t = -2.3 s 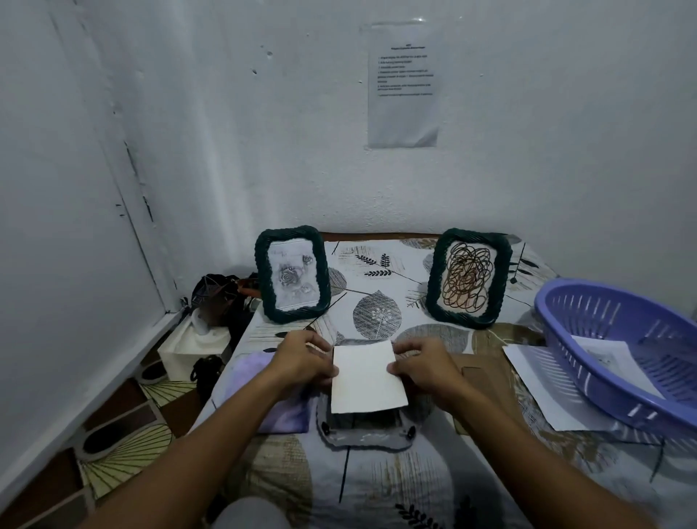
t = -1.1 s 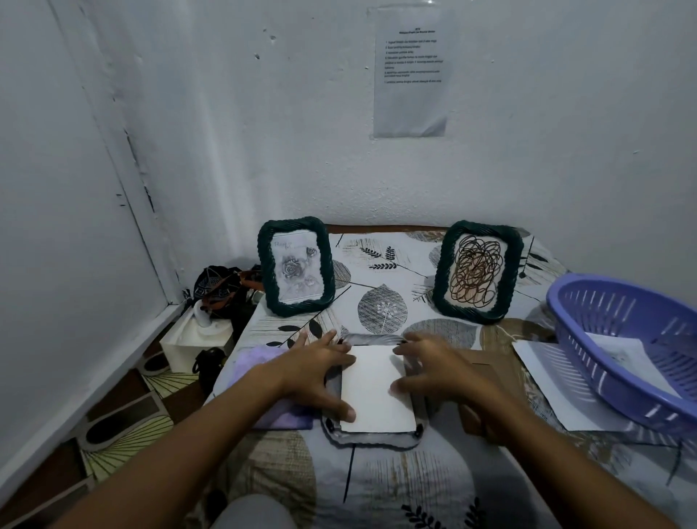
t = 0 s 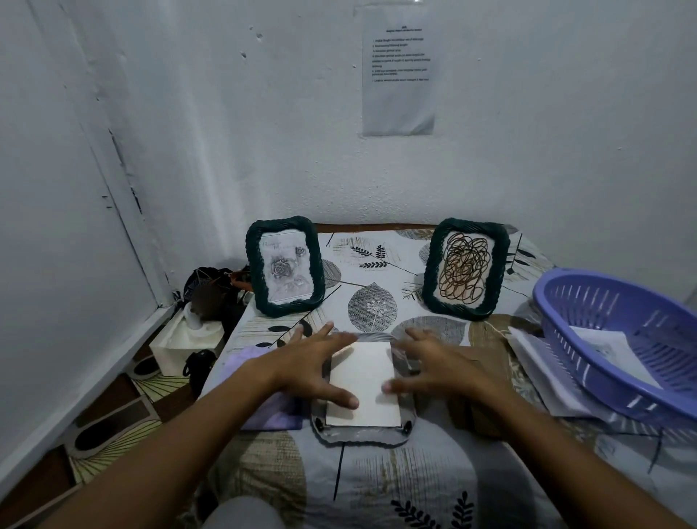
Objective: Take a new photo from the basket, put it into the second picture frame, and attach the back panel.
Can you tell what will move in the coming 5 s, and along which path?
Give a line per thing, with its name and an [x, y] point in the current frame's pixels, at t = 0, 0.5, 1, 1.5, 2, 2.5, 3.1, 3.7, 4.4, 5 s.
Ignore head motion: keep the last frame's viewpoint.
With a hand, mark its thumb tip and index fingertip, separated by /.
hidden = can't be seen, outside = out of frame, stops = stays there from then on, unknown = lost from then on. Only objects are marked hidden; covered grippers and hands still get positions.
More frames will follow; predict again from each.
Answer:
white-backed photo print: [364, 384] [363, 416] stops
brown cardboard back panel: [481, 376] [479, 390] [483, 383] [425, 357] [371, 369] [375, 364] [372, 372] [368, 373] stops
left hand: [356, 399]/[359, 330] [473, 417]/[439, 394] [482, 414]/[453, 345] [387, 362]/[377, 333] [334, 380]/[335, 364] [335, 398]/[331, 382] [341, 420]/[355, 368] [341, 424]/[351, 370] [341, 415]/[347, 372] [337, 396]/[341, 371]
right hand: [383, 386]/[390, 341] [489, 375]/[489, 368] [488, 376]/[487, 358] [438, 359]/[421, 341] [384, 367]/[373, 355] [390, 363]/[377, 349] [385, 370]/[373, 356] [380, 373]/[368, 358] [381, 371]/[367, 359] [378, 368]/[371, 354]

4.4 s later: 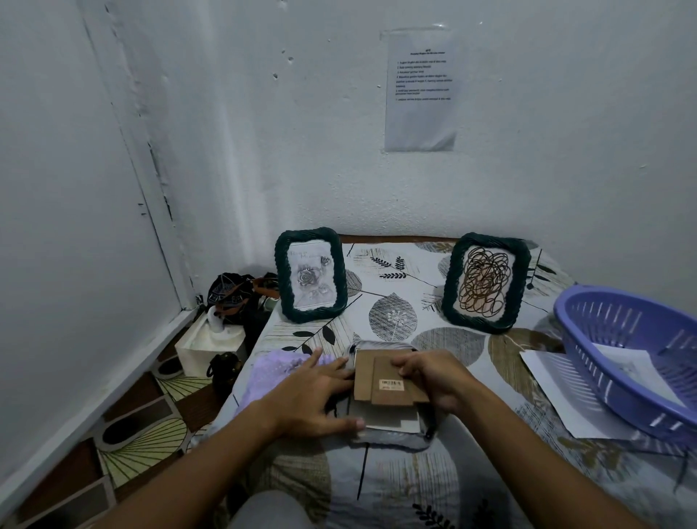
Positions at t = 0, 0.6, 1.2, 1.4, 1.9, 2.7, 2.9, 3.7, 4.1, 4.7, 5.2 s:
brown cardboard back panel: [390, 378] [389, 380] [388, 392] stops
left hand: [366, 418]/[370, 378] [362, 399]/[364, 376] [364, 417]/[365, 388] [358, 406]/[362, 387] [349, 352]/[353, 343] [356, 349]/[362, 346] [357, 351]/[361, 347] [358, 347]/[359, 343] [362, 373]/[362, 366] [366, 434]/[348, 416] [361, 438]/[345, 410]
right hand: [403, 378]/[389, 367] [401, 376]/[393, 362] [402, 392]/[393, 365] [403, 394]/[395, 364] [426, 346]/[415, 341] [417, 352]/[408, 347] [412, 353]/[408, 350] [410, 354]/[407, 351] [415, 376]/[414, 374] [416, 436]/[427, 425] [408, 441]/[422, 420]

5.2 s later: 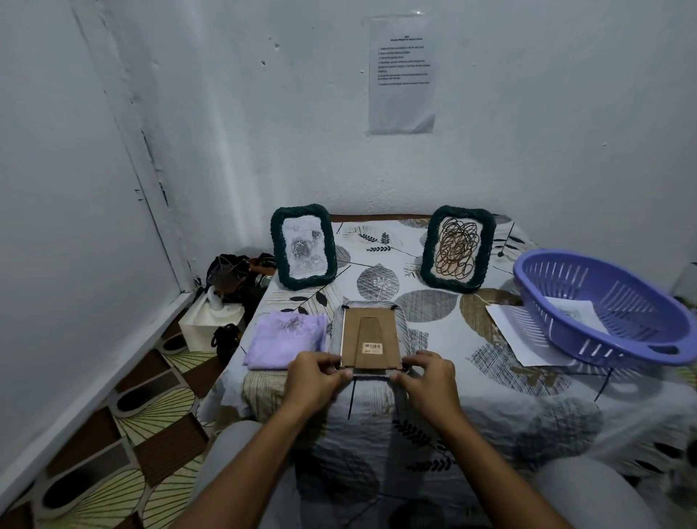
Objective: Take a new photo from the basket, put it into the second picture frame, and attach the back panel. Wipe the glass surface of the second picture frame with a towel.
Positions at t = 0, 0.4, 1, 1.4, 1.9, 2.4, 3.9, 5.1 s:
white-backed photo print: hidden hidden hidden hidden hidden hidden [392, 316] [374, 310]
grey picture frame: [370, 340] [370, 340] [370, 340] [371, 341] [371, 342] [389, 320] [390, 329] [380, 331]
brown cardboard back panel: [370, 338] [370, 338] [370, 338] [370, 339] [371, 340] [386, 324] hidden hidden
left hand: [349, 372]/[336, 353] [351, 367]/[339, 349] [343, 341]/[336, 326] [340, 307]/[346, 312] [347, 315]/[348, 314] [380, 293]/[381, 299] [355, 314]/[356, 315] [274, 357]/[264, 321]
right hand: [388, 374]/[401, 359] [391, 370]/[399, 355] [404, 347]/[405, 336] [405, 339]/[398, 347] [409, 331]/[406, 326] [410, 300]/[409, 299] [422, 323]/[419, 328] [285, 331]/[300, 320]

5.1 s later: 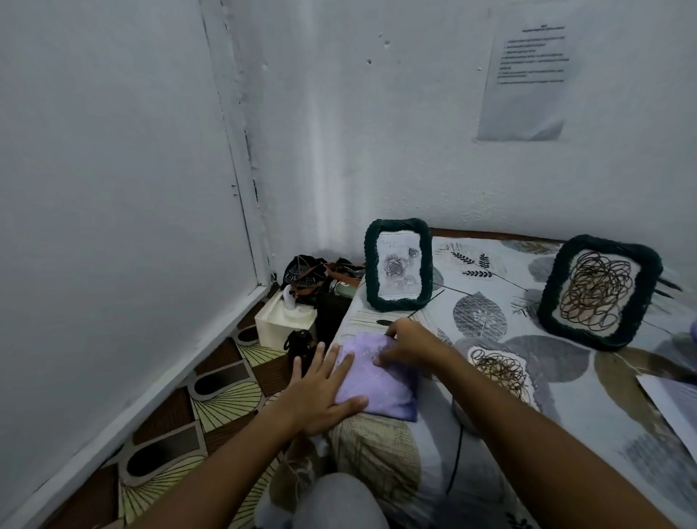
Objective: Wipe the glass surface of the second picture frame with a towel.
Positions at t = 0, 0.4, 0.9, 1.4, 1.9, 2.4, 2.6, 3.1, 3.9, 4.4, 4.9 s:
lilac towel: [377, 376] [392, 371] [605, 349] [519, 328] [502, 348] [510, 351] [508, 348] [503, 357] [506, 392] [502, 383] [544, 408]
left hand: [366, 400]/[351, 347] [369, 401]/[350, 345] [444, 403]/[419, 348] [481, 433]/[456, 356] [480, 429]/[457, 354] [478, 431]/[459, 357] [479, 433]/[458, 357] stops
right hand: [374, 363]/[390, 351] [386, 353]/[399, 348] [575, 329]/[573, 334] [503, 340]/[510, 339] [471, 353]/[481, 356] [480, 354]/[480, 343] [487, 352]/[495, 356] [472, 365]/[469, 357] [483, 407]/[499, 419] [478, 397]/[486, 399] [535, 423]/[543, 433]

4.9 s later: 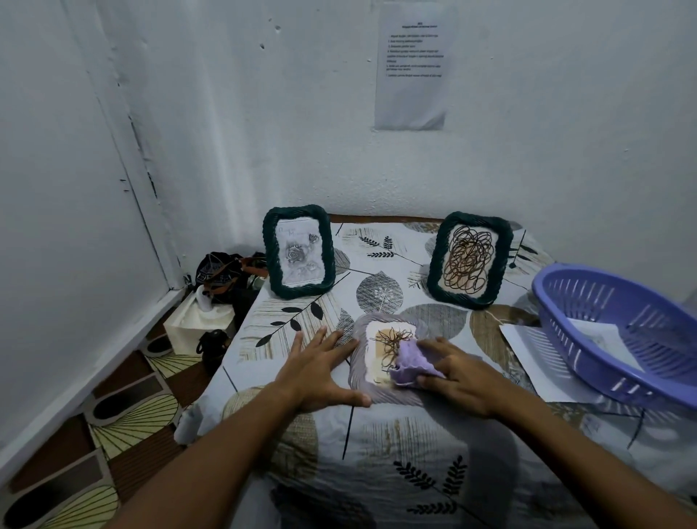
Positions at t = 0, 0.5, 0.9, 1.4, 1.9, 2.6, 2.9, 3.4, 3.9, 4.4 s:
lilac towel: [414, 363] [415, 317] [418, 356] [403, 327] [398, 328] [390, 348] [386, 328] [395, 331] [406, 341] [390, 366]
right hand: [410, 378]/[425, 387] [403, 328]/[418, 338] [407, 370]/[418, 377] [384, 338]/[387, 330] [380, 342]/[387, 334] [382, 367]/[396, 369] [374, 346]/[383, 341] [382, 345]/[396, 342] [402, 353]/[412, 356] [388, 380]/[382, 383]

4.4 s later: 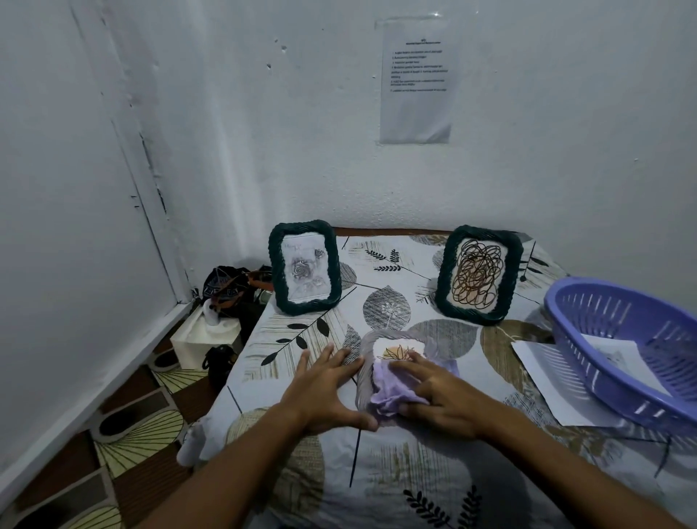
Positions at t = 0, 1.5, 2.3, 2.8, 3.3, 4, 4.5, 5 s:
lilac towel: [399, 387] [414, 379] [427, 371] [409, 364] [432, 362] [429, 356] stops
right hand: [396, 403]/[390, 404] [417, 396]/[421, 398] [413, 380]/[416, 357] [389, 375]/[390, 360] [387, 381]/[373, 368] [379, 378]/[374, 372] [379, 377]/[377, 373] [376, 375]/[372, 368]

